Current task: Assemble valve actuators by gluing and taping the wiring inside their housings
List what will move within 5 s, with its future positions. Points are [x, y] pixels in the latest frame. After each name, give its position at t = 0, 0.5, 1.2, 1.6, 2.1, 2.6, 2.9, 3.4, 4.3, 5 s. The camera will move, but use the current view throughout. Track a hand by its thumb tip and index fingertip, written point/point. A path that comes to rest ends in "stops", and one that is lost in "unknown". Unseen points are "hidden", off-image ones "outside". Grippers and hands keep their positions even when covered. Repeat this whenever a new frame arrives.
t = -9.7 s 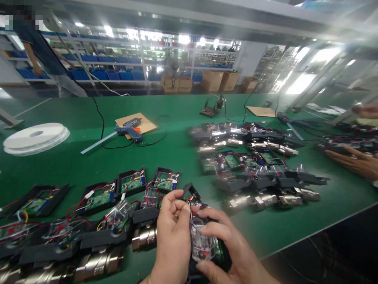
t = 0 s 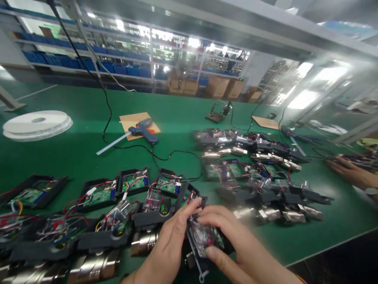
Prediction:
black valve actuator with wired lid: [206, 239] [204, 242] [205, 244] [210, 249] [215, 256] [225, 268] [224, 264] [218, 265] [220, 265] [216, 262]
left hand: [183, 216]/[196, 203] [186, 216]/[196, 199] [190, 216]/[197, 199] [203, 229]/[193, 205] [211, 234]/[191, 201] [226, 250]/[204, 207] [223, 247]/[204, 208] [215, 266]/[191, 211] [215, 243]/[201, 206] [213, 248]/[201, 207]
right hand: [210, 248]/[199, 226] [212, 255]/[204, 240] [226, 270]/[204, 257] [224, 275]/[207, 261] [262, 274]/[262, 244] [226, 271]/[213, 239] [225, 271]/[213, 251] [220, 257]/[211, 239] [226, 270]/[212, 238] [222, 264]/[211, 228]

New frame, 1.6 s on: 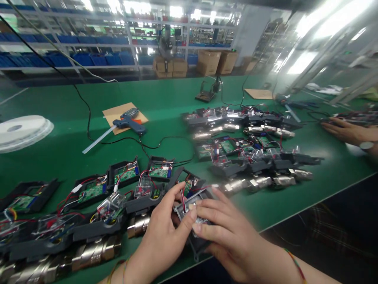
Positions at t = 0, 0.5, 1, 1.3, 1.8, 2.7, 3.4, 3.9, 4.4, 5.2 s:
black valve actuator with wired lid: [200, 222] [202, 225] [204, 235] [203, 234] [201, 235] [204, 228] [202, 222] [204, 222] [201, 195] [204, 187]
left hand: [191, 206]/[183, 186] [198, 208]/[182, 182] [212, 220]/[194, 186] [210, 218]/[195, 186] [201, 235]/[182, 191] [202, 216]/[190, 185] [200, 220]/[190, 186] [199, 212]/[190, 184] [199, 180]/[186, 164] [202, 173]/[188, 162]
right hand: [214, 241]/[194, 232] [248, 234]/[247, 209] [214, 238]/[203, 213] [214, 237]/[203, 223] [210, 227]/[202, 212] [213, 237]/[203, 212] [207, 232]/[202, 203] [210, 237]/[202, 204] [201, 190]/[199, 183] [204, 178]/[204, 182]

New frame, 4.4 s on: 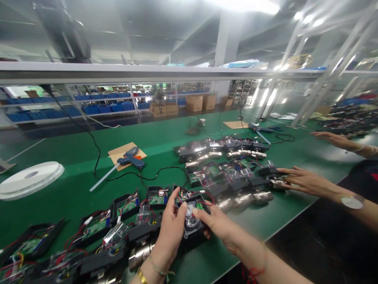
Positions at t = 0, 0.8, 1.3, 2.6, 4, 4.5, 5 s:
black valve actuator with wired lid: [194, 219] [195, 210] [195, 207] [193, 206] [184, 200] stops
black valve actuator with wired lid: [145, 223] [145, 223] [145, 223] [145, 223] hidden [152, 252] [154, 256]
left hand: [187, 200]/[178, 189] [190, 194]/[181, 188] [188, 192]/[180, 187] [189, 191]/[183, 187] unknown
right hand: [190, 208]/[191, 206] [193, 200]/[195, 205] [192, 194]/[196, 205] [201, 213]/[190, 199] unknown

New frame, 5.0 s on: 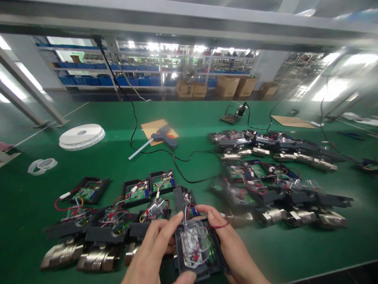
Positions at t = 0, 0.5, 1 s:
black valve actuator with wired lid: [198, 246] [207, 246] [208, 247]
right hand: [208, 208]/[196, 209] [213, 210]/[205, 211] [209, 208]/[203, 215]

